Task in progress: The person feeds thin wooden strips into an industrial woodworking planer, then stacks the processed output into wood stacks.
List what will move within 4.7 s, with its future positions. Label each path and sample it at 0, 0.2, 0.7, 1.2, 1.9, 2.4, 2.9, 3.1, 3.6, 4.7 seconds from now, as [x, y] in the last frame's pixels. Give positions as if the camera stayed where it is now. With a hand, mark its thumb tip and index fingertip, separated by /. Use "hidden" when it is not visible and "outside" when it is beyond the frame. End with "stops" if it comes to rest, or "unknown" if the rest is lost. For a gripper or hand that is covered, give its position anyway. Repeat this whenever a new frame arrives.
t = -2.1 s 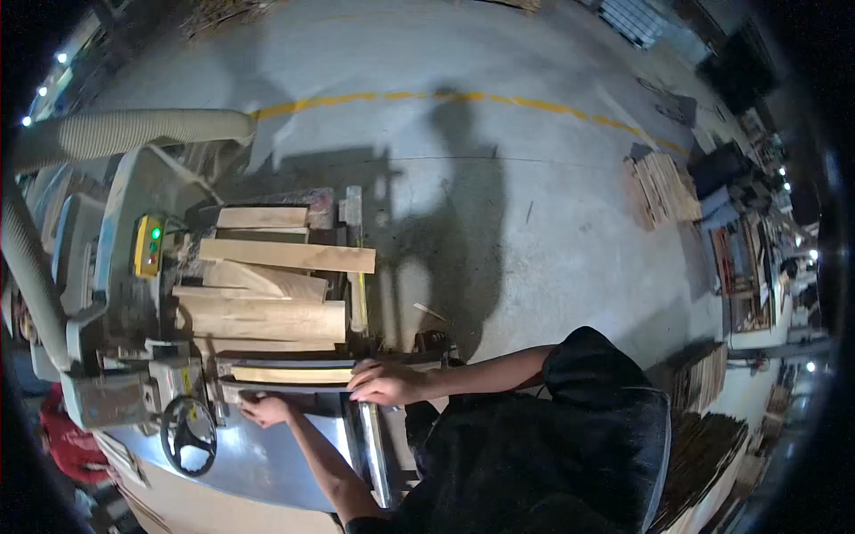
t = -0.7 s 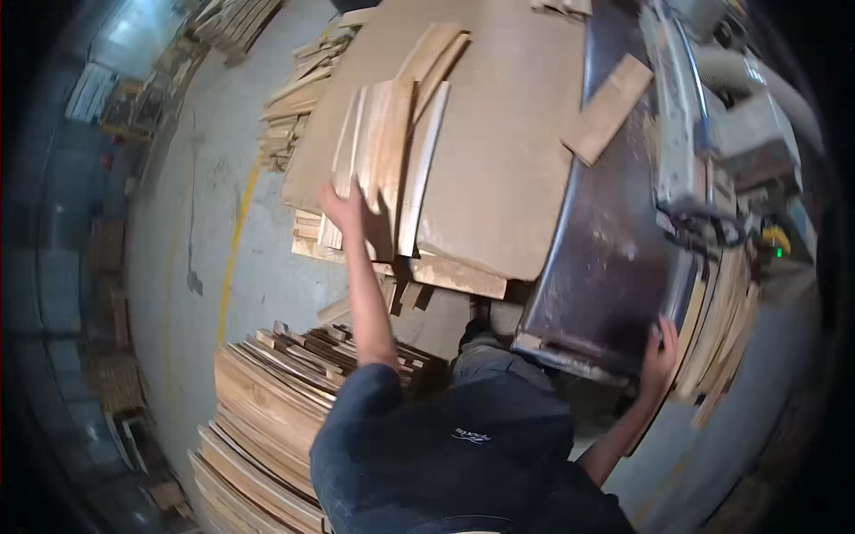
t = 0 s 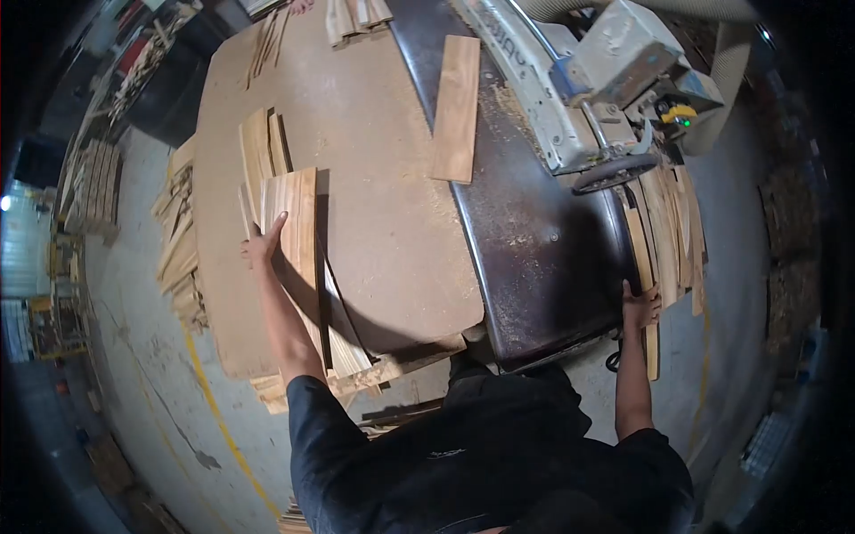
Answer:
light brown wooden plank: [456, 108] [456, 108] [456, 108] [456, 108] [456, 108] [479, 122] [518, 242] [531, 270] [585, 241] [607, 228]
wide pale wooden board: [297, 254] [328, 246] [478, 259] [491, 324] [498, 329] [438, 204] [438, 204] [438, 204] [438, 204] [541, 279]
left hand: [286, 219]/[253, 222] [323, 202]/[285, 210] [516, 167]/[493, 143] [560, 242]/[540, 223] [561, 261]/[536, 248] [555, 200]/[535, 182] [590, 339]/[576, 340] [600, 340]/[586, 323] [618, 268]/[605, 250] [607, 366]/[597, 347]
right hand: [625, 282]/[659, 283] [626, 281]/[660, 285] [633, 283]/[664, 286] [634, 293]/[662, 284] [633, 291]/[661, 283] [631, 296]/[660, 285] [602, 343]/[614, 319] [603, 365]/[607, 340] [618, 302]/[609, 318] [609, 340]/[592, 325]

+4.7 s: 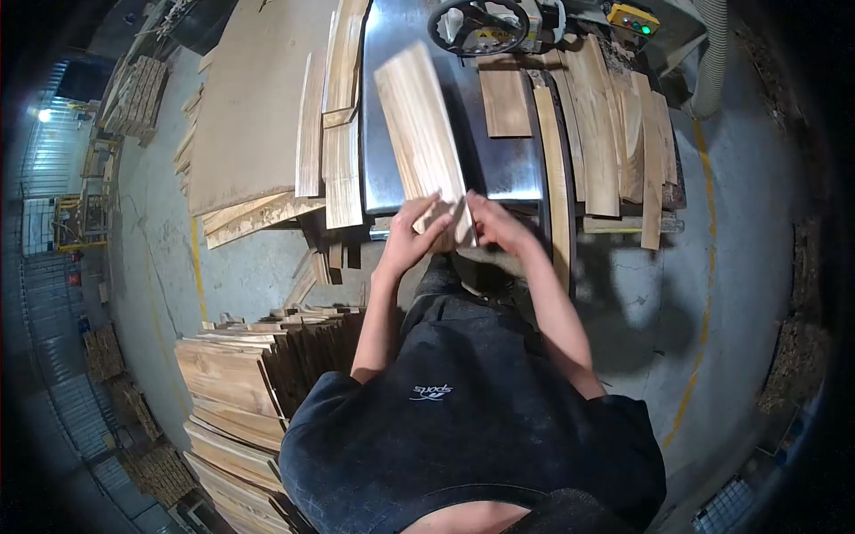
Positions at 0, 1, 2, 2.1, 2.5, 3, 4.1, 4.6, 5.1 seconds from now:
wide pale wooden board: [422, 140] [461, 237] [472, 157] [472, 152] [473, 148] [489, 176] [488, 96] [486, 78] hidden
yellowish wooden plank: [345, 56] [345, 56] [345, 56] [345, 56] [345, 56] [345, 56] [345, 56] [345, 59] [492, 192]
left hand: [445, 216]/[431, 187] [468, 272]/[432, 249] [480, 167]/[435, 151] [479, 160]/[435, 144] [480, 158]/[435, 140] [474, 202]/[456, 179] [405, 78]/[397, 65] [384, 123]/[361, 101] [473, 280]/[462, 236]
right hand: [470, 200]/[470, 194] [484, 339]/[484, 337] [509, 248]/[513, 230] [507, 240]/[511, 223] [506, 237]/[511, 226] [509, 287]/[518, 292] [520, 142]/[507, 157] [491, 107]/[484, 120] [485, 282]/[482, 287]

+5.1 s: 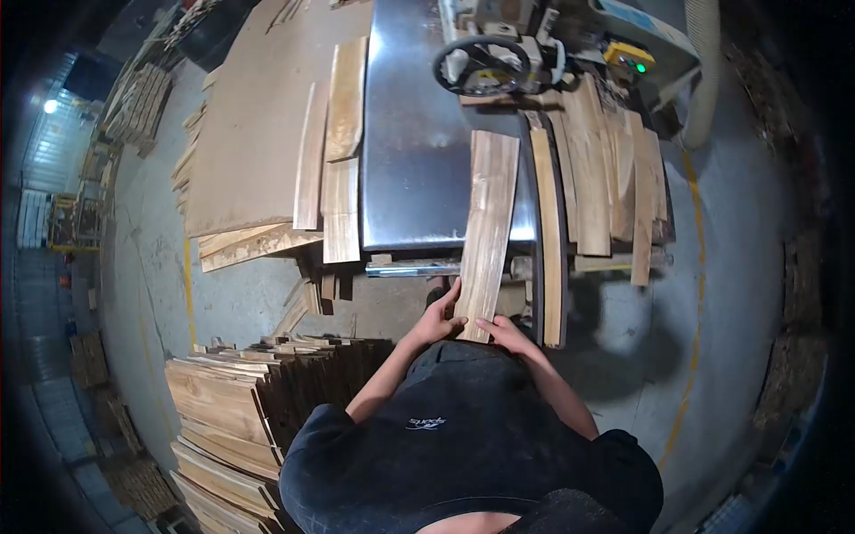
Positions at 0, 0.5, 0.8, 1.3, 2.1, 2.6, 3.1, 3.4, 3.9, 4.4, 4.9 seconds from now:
yellowish wooden plank: [488, 234] [509, 179] [504, 163] [499, 134] hidden hidden hidden hidden hidden hidden hidden
knotted yellowish wooden plank: [346, 100] [346, 100] [346, 100] [351, 104] [414, 168] [500, 208] [502, 150] [501, 138] [495, 113] hidden hidden
narrow tan wooden strip: hidden hidden hidden hidden [384, 32] [384, 32] [384, 32] [387, 23] [428, 124] [510, 204] [516, 170]
left hand: [467, 319]/[456, 276] [506, 229]/[485, 191] [446, 148]/[439, 132] [361, 154]/[339, 142] [466, 244]/[426, 207] [497, 266]/[477, 234] [469, 138]/[464, 135] [378, 66]/[372, 59] [441, 210]/[413, 166] [509, 273]/[495, 240] [520, 204]/[502, 178]
right hand: [478, 320]/[474, 324] [515, 240]/[506, 258] [517, 207]/[506, 222] [513, 160]/[501, 172] [499, 278]/[480, 290] [509, 298]/[499, 298] [516, 195]/[502, 210] [515, 167]/[501, 182] [478, 164]/[474, 173] [503, 303]/[491, 313] [514, 231]/[502, 234]

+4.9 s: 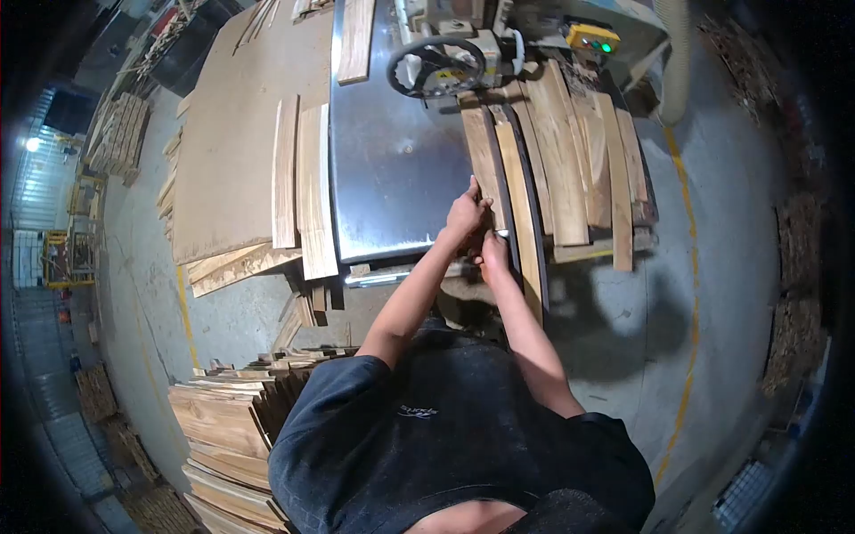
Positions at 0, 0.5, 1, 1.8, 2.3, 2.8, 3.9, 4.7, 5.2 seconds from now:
white-edged wooden plank: [315, 191] [315, 191] [315, 191] [315, 191] [315, 191] [325, 183] [476, 192] [479, 147] [471, 125]
narrow tan wooden strip: [484, 167] [479, 143] [468, 117] hidden hidden hidden hidden hidden hidden
straight-grained wooden plank: [355, 40] [323, 25] [308, 67] [458, 200] [392, 155] [381, 126] hidden hidden hidden
narrow pale wooden strip: hidden hidden hidden hidden hidden hidden hidden [327, 30] [350, 81]
left hand: [491, 201]/[471, 177] [382, 82]/[360, 69] [395, 162]/[372, 143] [482, 254]/[457, 207] [465, 169]/[448, 134] [347, 260]/[311, 233] [469, 272]/[454, 238] [346, 71]/[332, 64] [377, 141]/[370, 143]
right hand: [488, 228]/[477, 232] [481, 167]/[467, 184] [466, 128]/[455, 135] [466, 284]/[478, 264] [444, 213]/[474, 188] [428, 143]/[466, 138] [465, 299]/[475, 275] [458, 177]/[464, 153] [458, 125]/[463, 120]

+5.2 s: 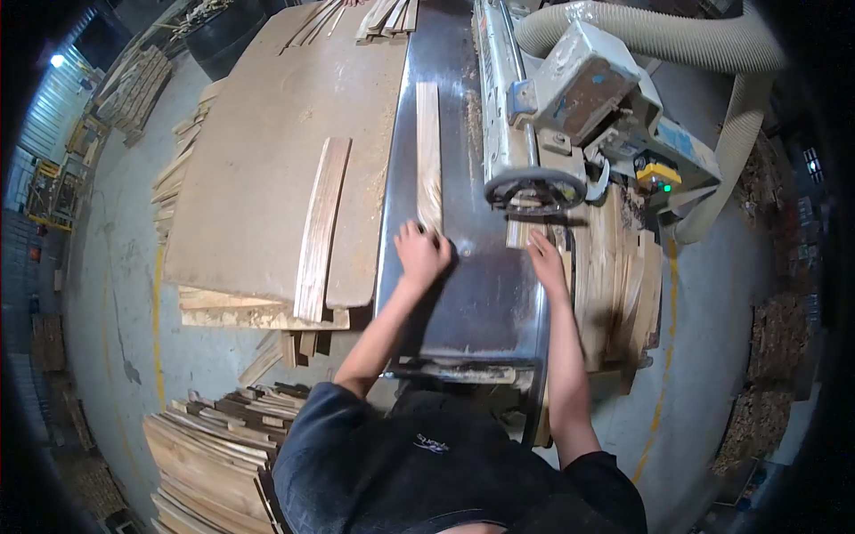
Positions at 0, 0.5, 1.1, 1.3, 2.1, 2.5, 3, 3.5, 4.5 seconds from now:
pinkish wooden strip: [322, 228] [322, 228] [322, 228] [322, 228] [436, 316] [510, 332] [527, 290] [531, 265] hidden
narrow pale wooden strip: [429, 158] [523, 302] [534, 277] [534, 263] hidden hidden hidden hidden hidden
pale grained wooden strip: hidden hidden hidden hidden hidden hidden [418, 133] [406, 132] [410, 51]
left hand: [442, 239]/[433, 238] [520, 352]/[515, 325] [490, 266]/[490, 248] [381, 246]/[362, 231] [453, 369]/[434, 342] [516, 386]/[502, 364] [532, 297]/[524, 282] [392, 198]/[390, 196] [445, 279]/[437, 262]
right hand: [526, 246]/[528, 236] [504, 390]/[514, 373] [524, 327]/[526, 309] [526, 311]/[526, 289] [473, 367]/[466, 353] [497, 418]/[491, 418] [524, 348]/[506, 358] [531, 298]/[512, 309] [511, 357]/[505, 350]

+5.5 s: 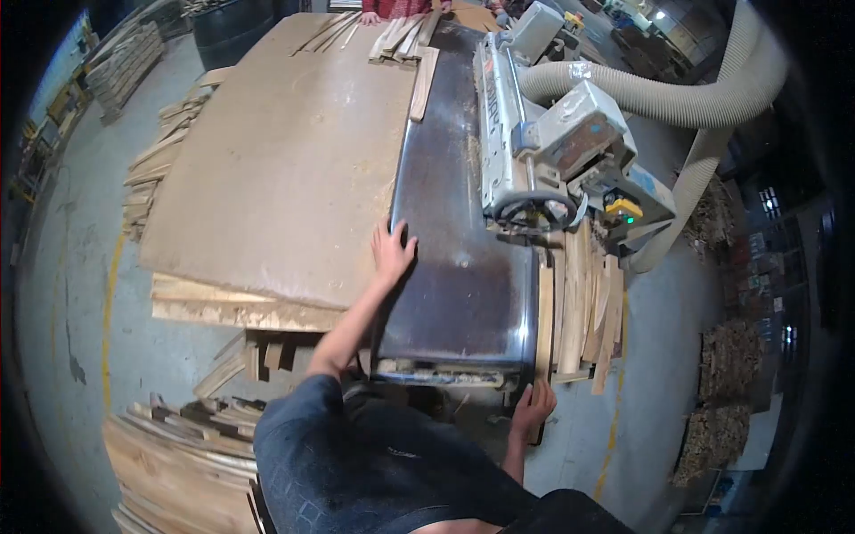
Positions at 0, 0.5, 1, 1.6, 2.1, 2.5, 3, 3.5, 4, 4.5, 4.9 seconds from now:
pale grained wooden strip: [423, 83] [423, 117] [423, 258] [436, 287] [429, 282] [422, 289] [418, 296] [424, 273] [362, 226] [322, 132] [297, 134]
long yellow wooden strip: [545, 334] [540, 349] [493, 332] [409, 308] [410, 305] [420, 312] [419, 315] [422, 307] [426, 307] [432, 308] [436, 308]
left hand: [415, 239]/[405, 223] [436, 170]/[423, 152] [408, 350]/[397, 312] [417, 343]/[413, 338] [424, 296]/[418, 298] [410, 297]/[404, 260] [407, 291]/[431, 236] [422, 303]/[406, 263] [365, 242]/[352, 231] [312, 179]/[328, 187] [271, 182]/[257, 186]
right hand: [526, 386]/[541, 380] [533, 355]/[546, 353] [516, 364]/[521, 356] [437, 306]/[437, 303] [440, 307]/[440, 305] [448, 311]/[449, 307] stops

